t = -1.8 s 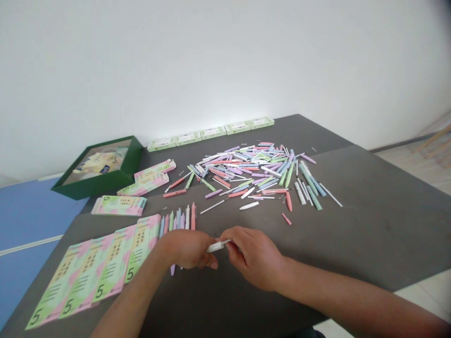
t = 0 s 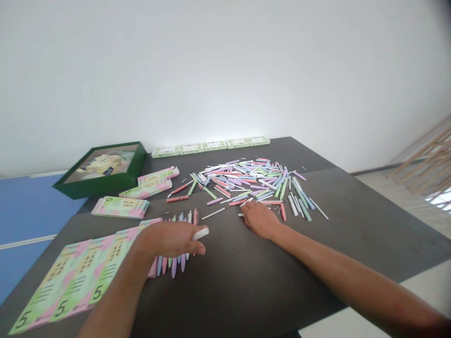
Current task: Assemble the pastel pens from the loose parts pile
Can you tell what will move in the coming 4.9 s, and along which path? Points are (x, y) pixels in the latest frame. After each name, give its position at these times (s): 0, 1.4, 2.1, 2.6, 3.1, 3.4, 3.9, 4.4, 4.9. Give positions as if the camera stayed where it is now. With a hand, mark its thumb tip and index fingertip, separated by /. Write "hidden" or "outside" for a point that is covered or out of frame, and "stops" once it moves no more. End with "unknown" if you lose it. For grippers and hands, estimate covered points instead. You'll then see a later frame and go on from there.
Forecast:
white ink refill: (214, 214) (226, 218) (218, 222) (216, 223) (215, 225) (214, 226) (216, 226) stops
white tapered pen grip section: (242, 215) (240, 212) (237, 216) (213, 236) (204, 235) (240, 174) (250, 212) (246, 211) (239, 216)
right hand: (246, 216)/(244, 214) (247, 215)/(237, 210) (247, 214)/(239, 213) (227, 232)/(215, 228) (212, 239)/(203, 224) (235, 186)/(231, 193) (256, 208)/(248, 207) (253, 208)/(245, 207) (245, 215)/(236, 212)

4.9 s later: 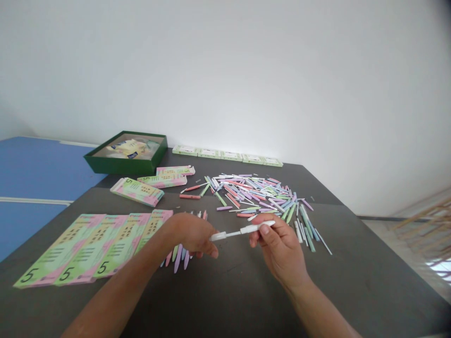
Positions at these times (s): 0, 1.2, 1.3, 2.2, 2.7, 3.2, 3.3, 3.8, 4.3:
white tapered pen grip section: (257, 226) (261, 233) stops
right hand: (263, 227)/(254, 222) (265, 235)/(258, 230) (265, 236)/(258, 230) (265, 236)/(259, 228) stops

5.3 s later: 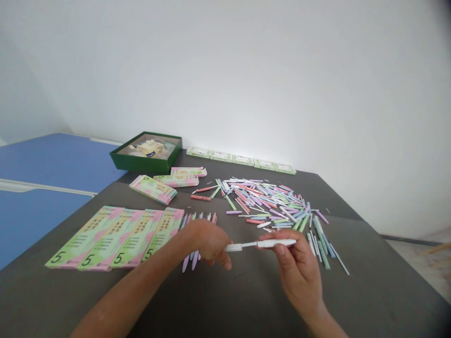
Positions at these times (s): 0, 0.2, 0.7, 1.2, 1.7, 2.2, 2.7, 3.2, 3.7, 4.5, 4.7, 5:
left hand: (222, 266)/(223, 267) (223, 268)/(223, 266) (222, 268)/(224, 268) (225, 269)/(225, 268) (225, 272)/(225, 268) (226, 273)/(226, 268) (226, 273)/(225, 268) (226, 274)/(225, 270) (224, 272)/(225, 270) (227, 274)/(224, 268) stops
right hand: (279, 247)/(276, 238) (281, 249)/(277, 238) (280, 250)/(279, 242) (281, 257)/(280, 247) (280, 255)/(280, 247) (280, 254)/(282, 245) (279, 248)/(277, 241) (280, 248)/(279, 241) (281, 252)/(280, 243) (280, 246)/(279, 240) stops

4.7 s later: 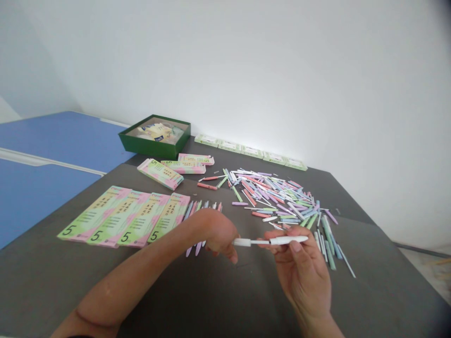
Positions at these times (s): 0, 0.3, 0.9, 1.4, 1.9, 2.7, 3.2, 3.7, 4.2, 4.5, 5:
white upper pen barrel with clip: (242, 242) (242, 242) (241, 242) (238, 235) (235, 237) (230, 237) (234, 235) (231, 234) (230, 231) (227, 223) (228, 224)
white ink refill: (256, 242) (257, 243) (256, 244) (253, 236) (249, 238) (243, 238) (249, 236) (245, 235) (243, 232) (238, 222) (239, 224)
white tapered pen grip section: (289, 239) (288, 239) (303, 247) (310, 237) (292, 238) (288, 242) (252, 285) (263, 257) (273, 231) (279, 216) (286, 226)
small metal pen spring: hidden hidden (272, 250) (241, 292) (241, 292) (241, 292) (241, 292) (249, 261) (257, 233) (261, 218) (268, 222)
left hand: (233, 264)/(230, 256) (232, 264)/(230, 258) (231, 262)/(232, 256) (234, 254)/(235, 239) (232, 256)/(239, 236) (229, 251)/(224, 251) (232, 253)/(225, 250) (228, 252)/(224, 249) (226, 248)/(221, 248) (224, 238)/(219, 244) (224, 240)/(219, 244)
right hand: (293, 242)/(293, 235) (295, 241)/(293, 235) (313, 253)/(309, 242) (315, 239)/(313, 232) (294, 236)/(291, 230) (292, 239)/(289, 233) (249, 296)/(248, 287) (240, 278)/(238, 266) (246, 244)/(239, 235) (267, 217)/(263, 213) (275, 222)/(274, 223)

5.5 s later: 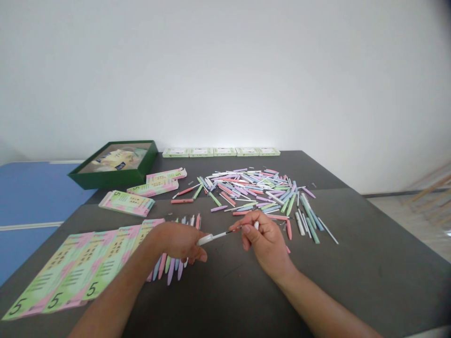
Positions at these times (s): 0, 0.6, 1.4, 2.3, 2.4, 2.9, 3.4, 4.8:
white upper pen barrel with clip: (204, 239) (206, 241) (205, 242) (206, 243) (206, 243) (208, 245) (212, 246) (214, 253)
white tapered pen grip section: (256, 225) (255, 230) (246, 230) (254, 224) (252, 225) (247, 229) (235, 238) (234, 248)
left hand: (194, 256)/(199, 263) (197, 258)/(200, 265) (204, 261)/(198, 267) (204, 262)/(200, 266) (204, 262)/(200, 266) (205, 264)/(204, 266) (200, 265)/(209, 266) (210, 275)/(210, 263)
right hand: (244, 225)/(245, 228) (242, 231)/(242, 232) (243, 232)/(236, 231) (263, 221)/(258, 218) (261, 221)/(256, 220) (255, 227)/(248, 223) (242, 240)/(236, 235) (232, 245)/(244, 257)

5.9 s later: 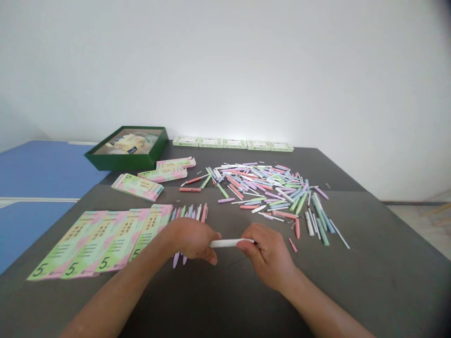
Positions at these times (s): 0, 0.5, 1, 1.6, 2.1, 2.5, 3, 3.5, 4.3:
white upper pen barrel with clip: (218, 243) (219, 244) (217, 244) (208, 239) (206, 242) (206, 240) (207, 238) (210, 238) (214, 230)
white ink refill: hidden hidden hidden (220, 238) (220, 238) (220, 238) (220, 238) (222, 237) (226, 227)
white tapered pen grip section: (240, 242) (243, 241) (245, 241) (249, 234) (253, 235) (256, 235) (259, 228) (266, 223) (245, 231)
small metal pen spring: hidden hidden hidden hidden hidden hidden hidden (234, 236) (237, 224)
left hand: (213, 263)/(214, 252) (214, 264)/(217, 251) (211, 265)/(214, 256) (204, 253)/(209, 251) (201, 252)/(201, 257) unknown
right hand: (239, 242)/(244, 249) (244, 238)/(252, 253) (245, 247)/(246, 246) (251, 242)/(248, 238) (263, 245)/(249, 233) (270, 247)/(254, 237) (265, 234)/(249, 227) (272, 226)/(257, 224) (233, 241)/(233, 227)

